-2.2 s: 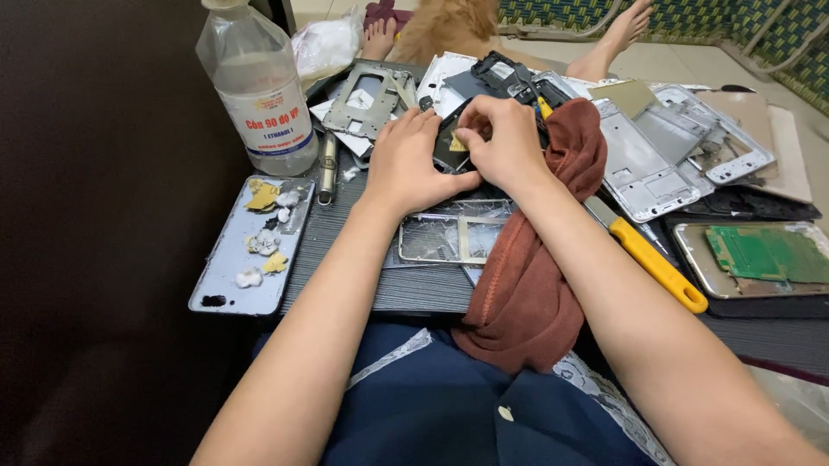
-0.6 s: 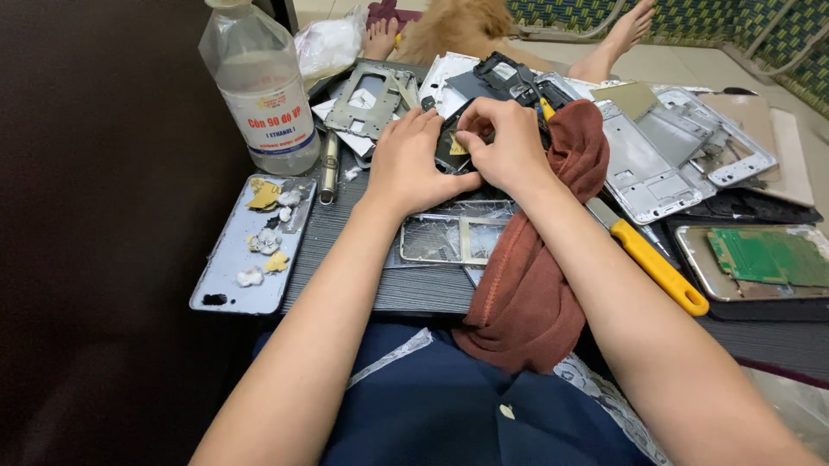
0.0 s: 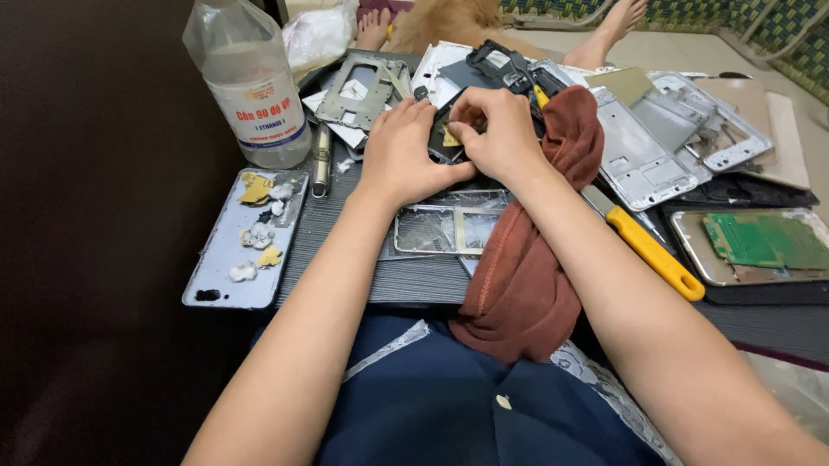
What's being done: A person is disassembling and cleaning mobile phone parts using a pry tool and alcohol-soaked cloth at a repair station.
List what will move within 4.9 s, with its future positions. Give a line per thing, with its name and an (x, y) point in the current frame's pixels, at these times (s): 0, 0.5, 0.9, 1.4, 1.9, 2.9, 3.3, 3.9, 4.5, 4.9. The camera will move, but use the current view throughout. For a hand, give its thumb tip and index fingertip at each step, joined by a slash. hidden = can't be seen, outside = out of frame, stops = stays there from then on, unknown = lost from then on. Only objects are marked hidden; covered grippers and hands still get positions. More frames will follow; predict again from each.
small yellow cleaning cloth: (449, 136) (448, 139) (450, 135) (451, 136) (451, 137) (459, 132) (470, 115) (456, 118) (460, 115) (459, 112)
right hand: (456, 129)/(451, 123) (453, 131)/(448, 125) (455, 127)/(451, 121) (454, 128)/(450, 122) (456, 129)/(452, 124) (464, 123)/(463, 118) (483, 105)/(476, 83) (473, 120)/(462, 116) (467, 121)/(461, 118) (472, 112)/(470, 111)

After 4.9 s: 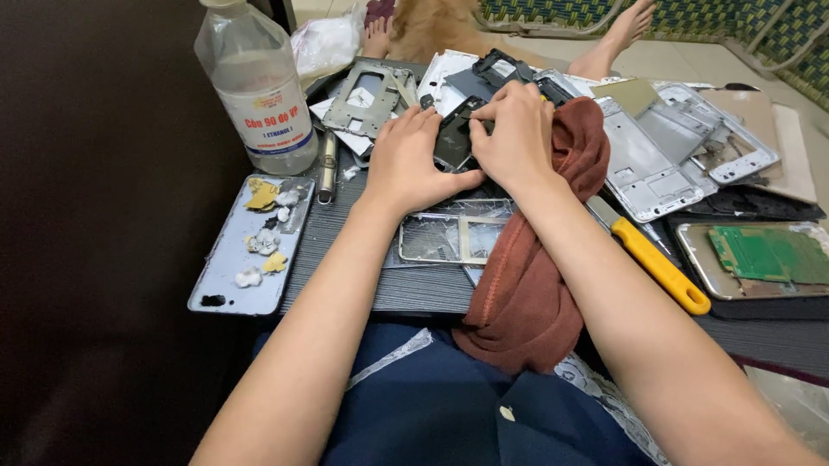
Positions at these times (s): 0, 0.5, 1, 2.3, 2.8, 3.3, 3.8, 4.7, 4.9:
small yellow cleaning cloth: (465, 122) (463, 118) (462, 124) (463, 126) (469, 125) (477, 128) (484, 130) stops

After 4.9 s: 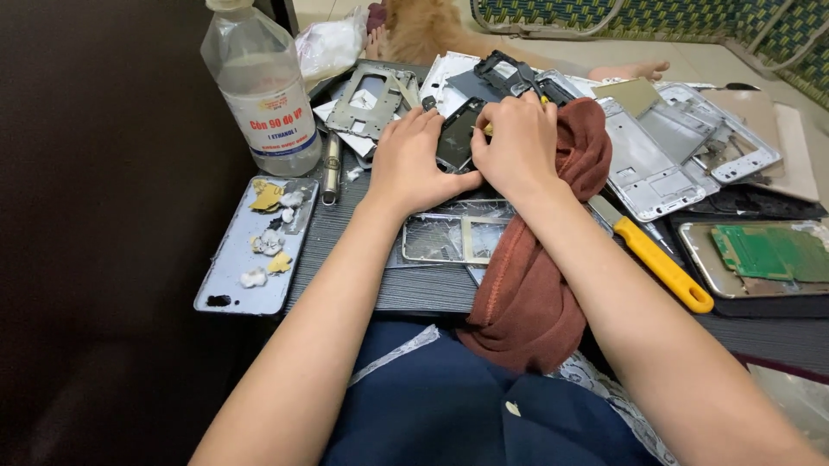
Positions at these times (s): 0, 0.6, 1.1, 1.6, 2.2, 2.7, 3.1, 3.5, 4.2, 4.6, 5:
left hand: (490, 177)/(440, 121) (490, 177)/(441, 122) (489, 178)/(441, 123) (491, 180)/(441, 121) (487, 177)/(439, 120) (488, 179)/(440, 121) (473, 179)/(440, 121) stops

